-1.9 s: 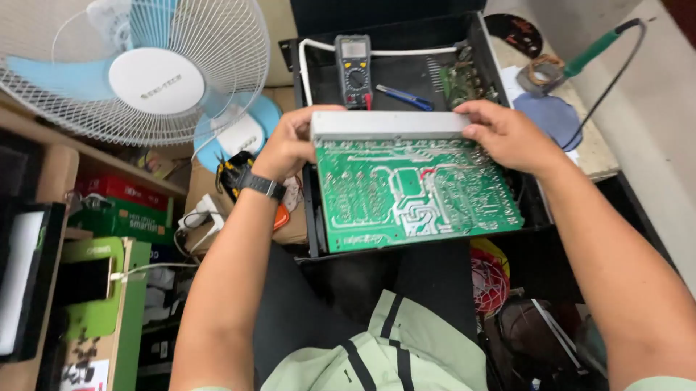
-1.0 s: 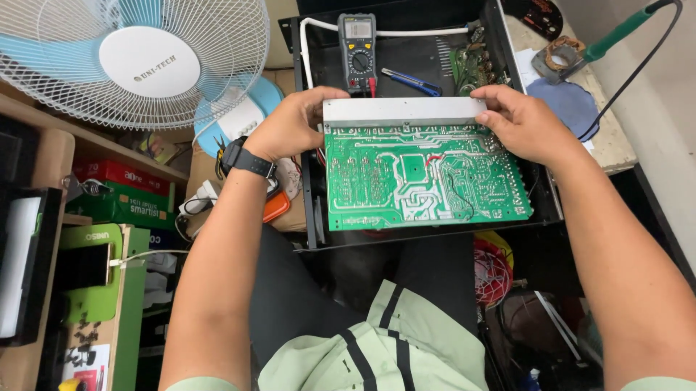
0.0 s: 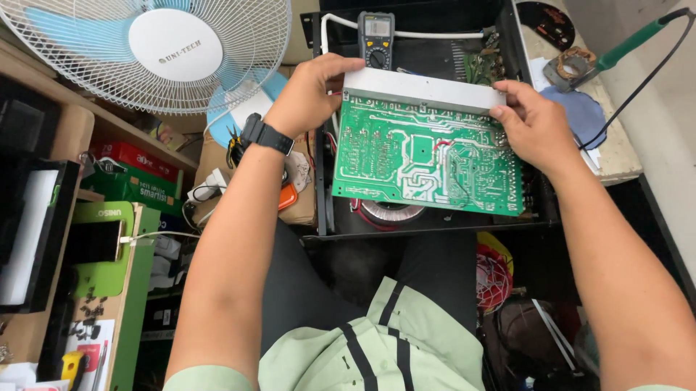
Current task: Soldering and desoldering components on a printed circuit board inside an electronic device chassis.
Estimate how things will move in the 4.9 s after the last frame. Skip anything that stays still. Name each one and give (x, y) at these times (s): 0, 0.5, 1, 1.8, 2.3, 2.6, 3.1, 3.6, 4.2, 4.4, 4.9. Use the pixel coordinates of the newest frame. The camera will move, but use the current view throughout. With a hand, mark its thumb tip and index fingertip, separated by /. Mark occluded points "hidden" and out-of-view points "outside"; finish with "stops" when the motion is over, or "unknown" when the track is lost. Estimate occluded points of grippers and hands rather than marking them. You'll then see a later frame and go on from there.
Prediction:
green circuit board with aluminium heatsink: (426, 146) (435, 160) (433, 171) (433, 163) (434, 161) (435, 159) (438, 159) (438, 159) (438, 159) (442, 167) (447, 182)
left hand: (338, 94)/(364, 66) (335, 123)/(360, 87) (329, 134)/(361, 99) (336, 107)/(349, 88) (344, 113)/(342, 90) (324, 121)/(330, 120) unknown
right hand: (497, 110)/(494, 88) (495, 111)/(490, 89) (487, 120)/(484, 97) (484, 110)/(484, 91) (492, 107)/(491, 86) (497, 135)/(494, 105) (374, 263)/(371, 233) (564, 228)/(563, 214) (627, 165)/(621, 159) (566, 148)/(556, 142) (459, 101)/(448, 103)

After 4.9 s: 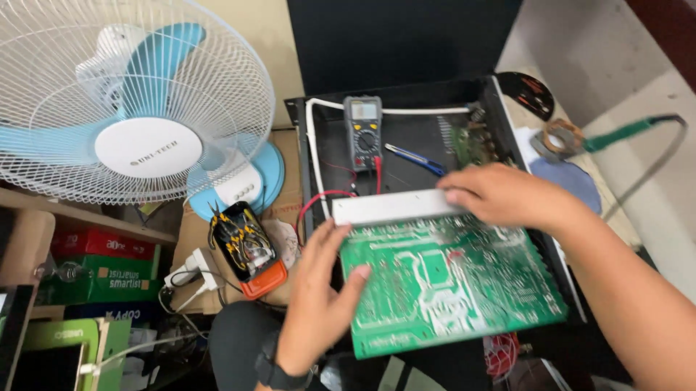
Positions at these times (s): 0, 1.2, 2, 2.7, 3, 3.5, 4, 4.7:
green-handled soldering iron: (601, 141) (601, 141) (601, 141) (601, 141) (604, 130) (633, 154) (674, 357) (518, 358)
thin piece of solder wire: hidden hidden (413, 264) hidden hidden hidden (365, 297) (367, 298)
left hand: (364, 267)/(349, 226) (351, 262)/(342, 243) (409, 274)/(401, 265) (419, 298)/(417, 301) (429, 303)/(428, 297) (407, 300)/(411, 289) (346, 309)/(351, 313) (351, 303)/(354, 301)
right hand: (450, 193)/(437, 188) (398, 178)/(400, 172) (426, 279)/(436, 280) (559, 183)/(590, 162) (573, 135)/(624, 114) (651, 145)/(662, 149) outside (523, 369)/(540, 350)

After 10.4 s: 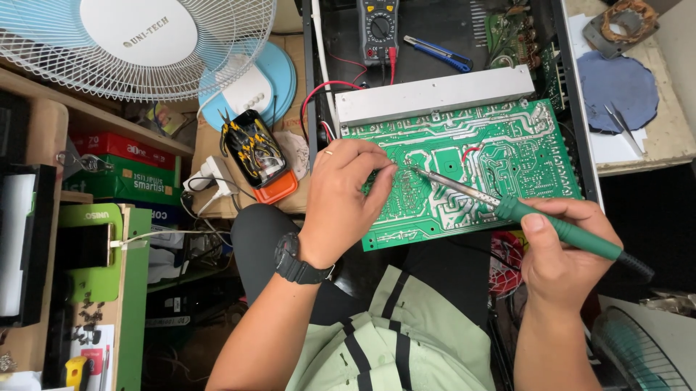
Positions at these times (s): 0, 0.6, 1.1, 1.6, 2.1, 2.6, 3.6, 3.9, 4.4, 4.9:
green-handled soldering iron: (512, 210) (510, 209) (510, 208) (511, 207) (515, 203) (540, 202) outside (667, 79) outside outside
right hand: (532, 214)/(542, 207) (529, 213)/(538, 206) (528, 212)/(537, 205) (531, 211)/(537, 205) (537, 202)/(543, 205) (584, 199)/(580, 208) (688, 51)/outside (659, 86)/(665, 71) outside outside

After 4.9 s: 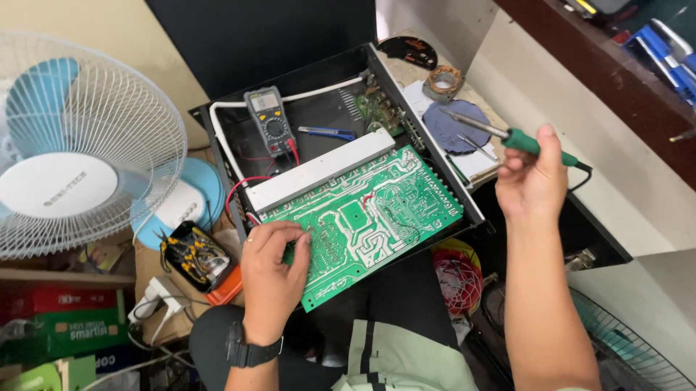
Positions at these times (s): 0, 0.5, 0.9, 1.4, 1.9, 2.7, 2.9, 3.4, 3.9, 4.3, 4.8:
green-handled soldering iron: (519, 140) (496, 165) (465, 185) (447, 210) (429, 232) (411, 236) stops
right hand: (544, 127)/(525, 138) (525, 150)/(517, 165) (487, 179)/(483, 183) (465, 214)/(463, 203) (444, 245)/(442, 224) (424, 240)/(424, 229) (424, 238)/(424, 228) stops

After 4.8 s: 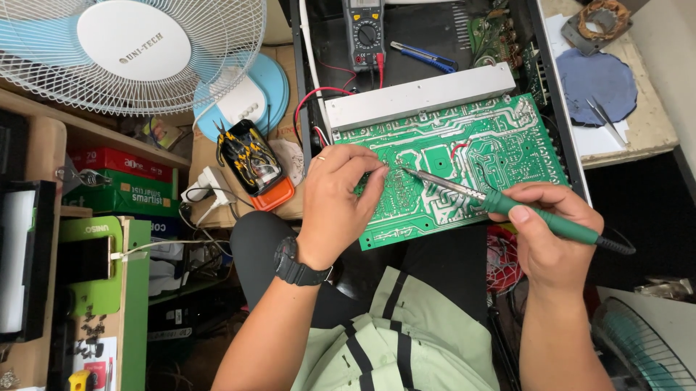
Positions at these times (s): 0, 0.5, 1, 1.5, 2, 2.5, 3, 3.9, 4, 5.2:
green-handled soldering iron: (499, 202) (499, 202) (500, 202) (500, 202) (500, 200) (515, 198) (513, 204) (667, 214) (695, 209) (486, 194)
left hand: (384, 168)/(382, 169) (385, 167)/(383, 168) (382, 168)/(380, 170) (382, 168)/(379, 170) (380, 168)/(379, 170) (382, 169)/(380, 172) (367, 168)/(367, 167) (365, 163)/(364, 168) (365, 162)/(364, 168) (351, 167)/(352, 164)
right hand: (515, 207)/(516, 197) (515, 208)/(516, 197) (515, 207)/(515, 196) (515, 205)/(515, 195) (515, 205)/(516, 194) (536, 203)/(533, 193) (534, 214)/(535, 200) outside outside (487, 209)/(506, 195)

